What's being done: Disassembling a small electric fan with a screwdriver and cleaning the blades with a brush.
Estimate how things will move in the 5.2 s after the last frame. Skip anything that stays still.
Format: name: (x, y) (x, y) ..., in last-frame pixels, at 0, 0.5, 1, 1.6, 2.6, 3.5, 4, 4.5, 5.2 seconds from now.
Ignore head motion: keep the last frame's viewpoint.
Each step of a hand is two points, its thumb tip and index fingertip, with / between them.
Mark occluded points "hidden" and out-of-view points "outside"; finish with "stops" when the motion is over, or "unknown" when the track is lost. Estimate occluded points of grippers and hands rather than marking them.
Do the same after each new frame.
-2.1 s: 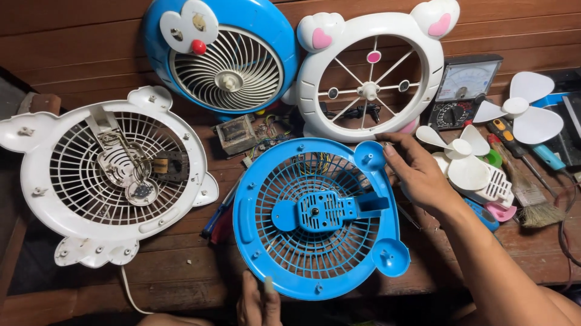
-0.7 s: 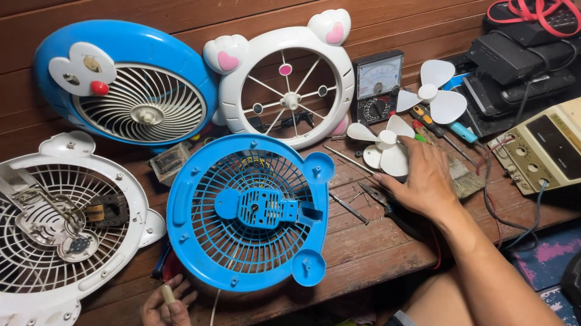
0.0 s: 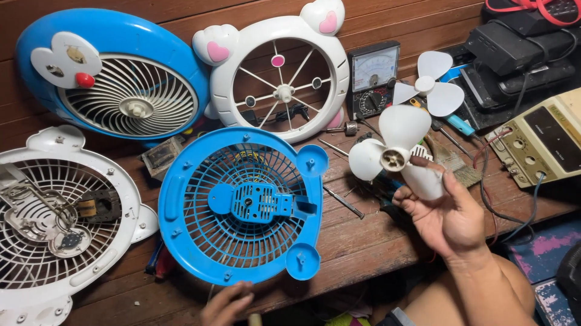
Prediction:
white three-blade fan propeller: (393, 159) (394, 175) (387, 191) (373, 198) (364, 180) (354, 178) (357, 182) (376, 206) (383, 226)
paintbrush with red-tipped wooden handle: (447, 152) (447, 152) (447, 152) (447, 152) (502, 178) (464, 231) (454, 240) (471, 185) (484, 158)
left hand: (250, 310)/(252, 295) (346, 311)/(346, 304) (377, 271)/(356, 228) (359, 207)/(355, 185) (368, 187)/(355, 175) (355, 184)/(345, 172) (355, 189)/(345, 178) (388, 217)/(362, 199) (395, 236)/(375, 220)
right hand: (448, 171)/(414, 163) (449, 185)/(410, 174) (397, 243)/(422, 195) (442, 156)/(459, 137) (494, 198)/(522, 164) (416, 250)/(461, 218) (406, 252)/(449, 229) (440, 208)/(486, 175) (485, 163)/(507, 141)

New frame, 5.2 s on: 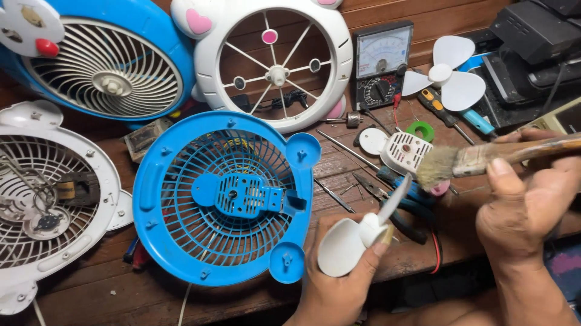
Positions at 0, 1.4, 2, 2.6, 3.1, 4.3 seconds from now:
blue rear fan grille: (222, 197) (153, 191) (147, 202) stops
white three-blade fan propeller: (370, 230) (302, 285) (277, 252) (290, 228) (290, 238) (292, 239)
paintbrush with red-tipped wooden handle: (499, 156) (263, 153) (284, 132) (397, 162) (391, 168) (369, 209)
left hand: (384, 242)/(362, 222) (307, 297)/(292, 278) (269, 270)/(286, 254) (297, 238)/(306, 241) (305, 245)/(302, 257) (296, 254)/(298, 264)
right hand: (501, 162)/(530, 136) (243, 146)/(246, 147) (250, 122)/(273, 128) (392, 168)/(406, 142) (374, 166)/(401, 154) (343, 201)/(340, 203)

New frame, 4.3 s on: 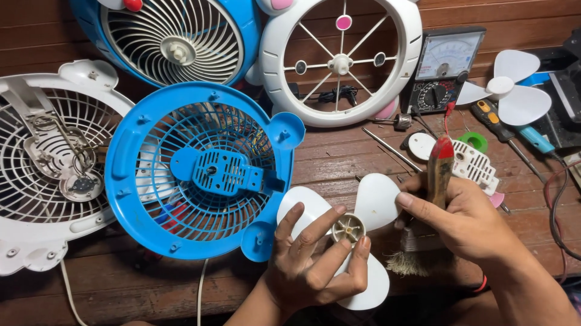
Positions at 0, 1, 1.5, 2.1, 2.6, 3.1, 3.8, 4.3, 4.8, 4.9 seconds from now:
white three-blade fan propeller: (348, 230) (363, 208) (338, 197) (330, 189) (330, 189) (335, 193) (342, 199) (365, 217) (367, 233) (365, 229)
paintbrush with red-tipped wooden handle: (431, 208) (467, 189) (470, 173) (438, 220) (437, 218) (448, 216) (489, 154) (473, 164) (459, 167) (459, 188)
left hand: (363, 242)/(364, 253) (322, 223)/(358, 192) (332, 199)/(338, 173) (325, 195)/(332, 166) (324, 195)/(327, 167) (324, 195)/(334, 167) (330, 196)/(343, 182) (375, 224)/(371, 197) (382, 240)/(378, 228) (378, 238)/(379, 222)
right hand: (401, 197)/(395, 201) (429, 187)/(422, 193) (468, 158)/(443, 156) (444, 227)/(419, 213) (423, 231)/(402, 215) (441, 225)/(420, 221) (492, 177)/(493, 158) (524, 194)/(505, 169) (472, 213)/(481, 182) (480, 225)/(483, 199)

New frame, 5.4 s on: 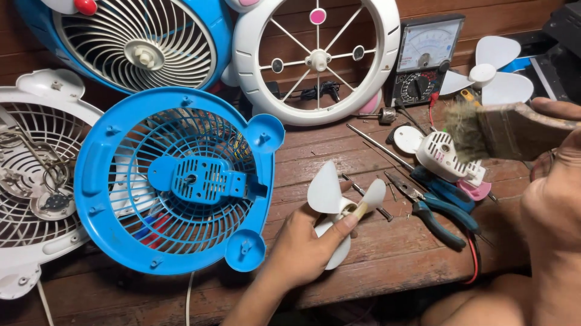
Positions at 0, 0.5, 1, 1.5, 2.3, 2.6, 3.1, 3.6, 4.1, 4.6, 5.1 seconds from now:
white three-blade fan propeller: (345, 211) (344, 219) (350, 225) (353, 236) (348, 230) (346, 224) (323, 193) (330, 198) (328, 197) (326, 197) (336, 208)
paintbrush with red-tipped wooden handle: (527, 131) (490, 161) (482, 170) stops
thin bamboo stick: hidden hidden hidden hidden hidden hidden (471, 151) (483, 162) (493, 146) (455, 173) (431, 186)
left hand: (353, 218)/(352, 190) (349, 215)/(353, 206) (359, 220)/(355, 215) (356, 232)/(354, 218) (351, 229)/(348, 220) (347, 222)/(347, 215) (313, 199)/(311, 182) (325, 204)/(332, 192) (323, 201)/(332, 190) (309, 197)/(322, 177) (342, 225)/(340, 198)
right hand: (580, 125)/(537, 108) (477, 141)/(493, 130) (449, 162)/(461, 138) (431, 178)/(434, 165) (422, 171)/(419, 168) (425, 141)/(433, 140) (429, 166)/(452, 162) (438, 175)/(444, 174) (429, 184)/(437, 136) (464, 170)/(443, 140) (452, 172)/(409, 144)

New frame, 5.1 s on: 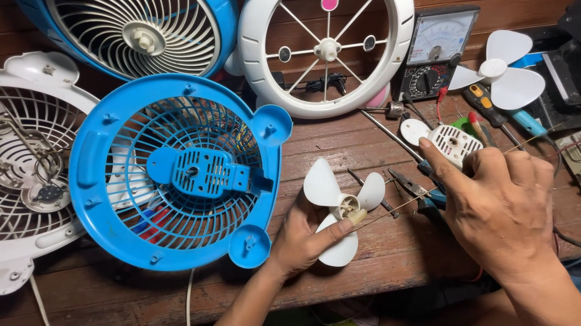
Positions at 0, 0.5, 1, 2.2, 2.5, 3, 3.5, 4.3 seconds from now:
thin bamboo stick: (445, 186) (441, 187) (447, 155) (462, 239) (464, 231) (465, 227) (464, 248) (467, 249)
left hand: (352, 224)/(349, 197) (353, 228)/(348, 208) (353, 222)/(350, 199) (352, 212)/(346, 191) (354, 213)/(346, 191) (353, 212)/(347, 192) (353, 209)/(352, 194) (350, 205)/(346, 190)
right hand: (467, 172)/(423, 142) (429, 167)/(477, 119) (372, 223)/(371, 199) (377, 224)/(388, 226) (381, 218)/(395, 222) (386, 218)/(385, 216) (371, 228)/(381, 227) (372, 217)/(384, 221)

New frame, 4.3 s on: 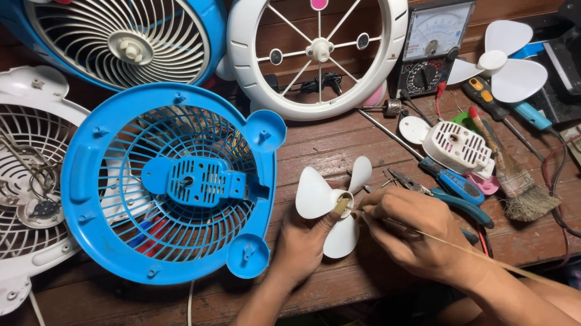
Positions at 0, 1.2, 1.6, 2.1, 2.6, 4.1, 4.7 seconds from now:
thin bamboo stick: (463, 249) (478, 231) (472, 241) (466, 237) (464, 228) stops
right hand: (365, 219)/(378, 223) (365, 214)/(364, 209) (369, 209)/(376, 209) (373, 209)/(381, 213) (370, 209)/(380, 216) (376, 213)/(384, 213) (376, 211)/(384, 211)

